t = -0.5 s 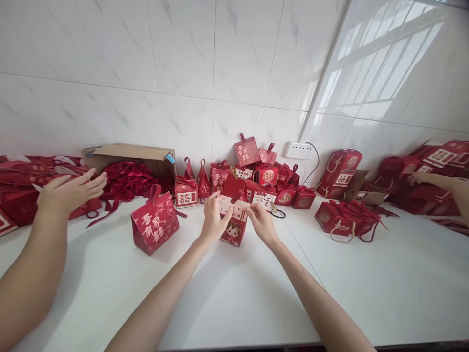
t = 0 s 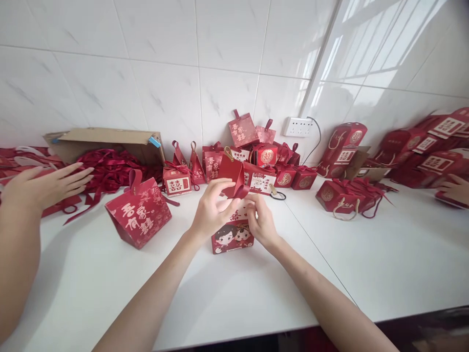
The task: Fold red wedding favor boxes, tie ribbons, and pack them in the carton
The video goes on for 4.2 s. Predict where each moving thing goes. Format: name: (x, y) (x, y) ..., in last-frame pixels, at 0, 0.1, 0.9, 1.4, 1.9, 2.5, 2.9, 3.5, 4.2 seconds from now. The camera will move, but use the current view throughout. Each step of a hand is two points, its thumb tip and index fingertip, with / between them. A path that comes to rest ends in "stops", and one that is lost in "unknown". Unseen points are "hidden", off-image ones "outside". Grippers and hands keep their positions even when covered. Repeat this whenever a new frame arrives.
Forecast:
red favor box with cartoon couple: (232, 230) (232, 232) (236, 232) (236, 233) (237, 233) (238, 233) (238, 234) (247, 224) (257, 229)
left hand: (236, 199)/(235, 189) (239, 198)/(236, 189) (229, 205)/(241, 192) (233, 205)/(242, 195) (234, 205)/(241, 197) (234, 205)/(239, 195) (234, 204)/(238, 195) (235, 210)/(238, 198) (239, 214)/(245, 214)
right hand: (251, 204)/(242, 200) (248, 204)/(242, 201) (245, 207)/(238, 207) (243, 206)/(241, 201) (243, 204)/(240, 206) (243, 204)/(241, 209) (242, 204)/(241, 208) (261, 191)/(261, 186) (282, 188)/(268, 189)

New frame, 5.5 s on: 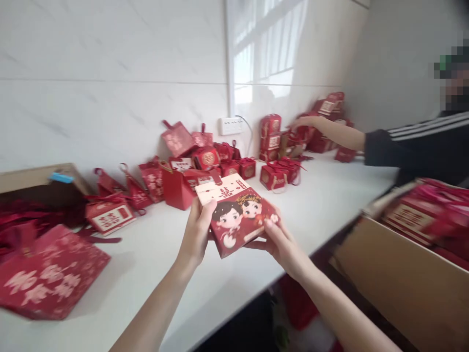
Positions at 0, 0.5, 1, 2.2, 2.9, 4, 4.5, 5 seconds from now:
red favor box with cartoon couple: (236, 215) (449, 245) outside outside outside hidden hidden hidden
red floral favor box with calligraphy: (50, 274) (50, 274) (50, 274) (50, 274) (50, 274) (50, 274) (50, 274) (42, 292)
left hand: (214, 198)/(213, 199) (409, 199)/(400, 201) outside outside (427, 258)/(412, 249) (425, 257)/(415, 251) (331, 240)/(334, 220) (26, 263)/(9, 262)
right hand: (265, 215)/(257, 199) outside/(445, 241) outside unknown

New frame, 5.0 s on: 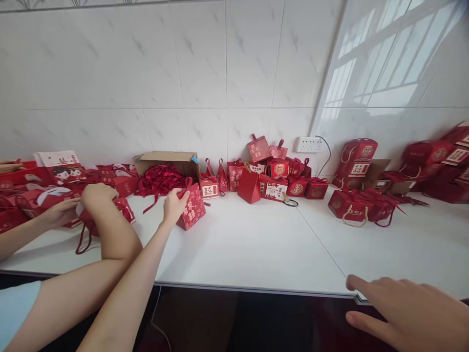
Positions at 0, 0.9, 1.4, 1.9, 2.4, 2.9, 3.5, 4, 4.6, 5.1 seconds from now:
red floral favor box with calligraphy: (191, 206) (259, 214) (262, 213) (264, 214) (264, 214) (264, 215) (265, 215) (265, 215) (269, 208) (273, 199)
left hand: (188, 191)/(183, 188) (260, 195)/(256, 193) (259, 202)/(267, 194) (262, 202)/(268, 194) (261, 201)/(261, 189) (261, 201)/(256, 195) (261, 197)/(258, 203) (263, 203)/(259, 204) (260, 205)/(256, 198) (269, 215)/(256, 192)
right hand: (343, 304)/(343, 297) (265, 192)/(264, 197) (265, 205)/(267, 201) (268, 201)/(267, 202) (268, 201)/(267, 202) (268, 201)/(268, 202) (268, 201)/(268, 202) (268, 202)/(268, 203) (282, 194)/(283, 195) (289, 191)/(284, 194)

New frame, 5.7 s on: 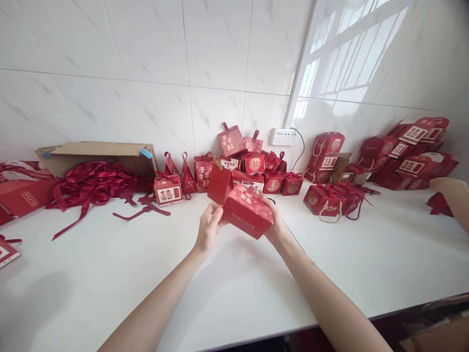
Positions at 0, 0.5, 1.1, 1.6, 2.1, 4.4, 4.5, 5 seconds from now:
red floral favor box with calligraphy: (247, 210) (246, 215) (233, 212) (239, 201) outside hidden hidden hidden
left hand: (224, 206)/(223, 212) (239, 230)/(235, 214) (221, 206)/(234, 218) (239, 217)/(229, 203) (441, 332)/outside (369, 275)/(389, 266) (328, 254)/(339, 245) (255, 239)/(264, 236)
right hand: (261, 195)/(257, 197) (256, 202)/(257, 192) (252, 201)/(244, 189) (254, 217)/(259, 197) unknown

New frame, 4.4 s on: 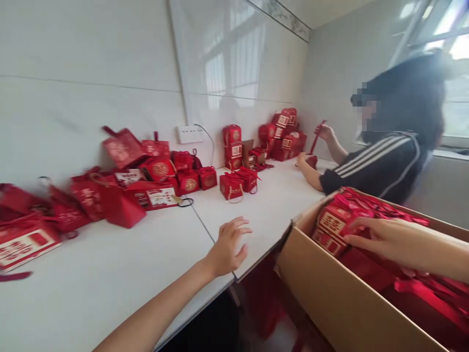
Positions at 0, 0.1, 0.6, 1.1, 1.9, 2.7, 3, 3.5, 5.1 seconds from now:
red bow box with gold rope handles: (231, 187) (231, 187) (231, 187) (203, 199) (135, 261) (123, 267) (120, 268) (116, 245) (342, 275)
left hand: (243, 246)/(252, 233) (220, 242)/(227, 231) (158, 258)/(168, 250) (161, 255)/(166, 243) (94, 260)/(88, 248) (75, 263)/(76, 263) (75, 260)/(74, 259) (83, 287)/(77, 293) outside
right hand: (341, 232)/(350, 239) (324, 225)/(332, 229) (224, 199)/(233, 184) (192, 199)/(211, 184) (120, 231)/(141, 240) (122, 245)/(137, 249) (106, 285)/(123, 231) (118, 266)/(121, 220) (403, 278)/(362, 292)

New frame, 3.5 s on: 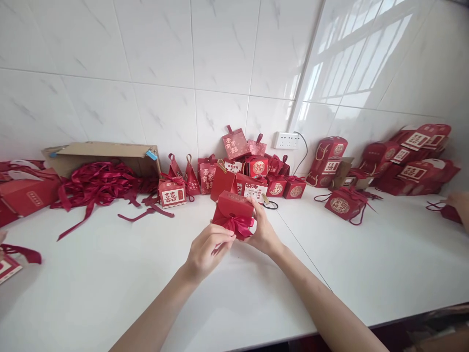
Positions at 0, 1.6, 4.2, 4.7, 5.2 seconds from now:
red bow box with gold rope handles: (234, 216) outside hidden hidden hidden

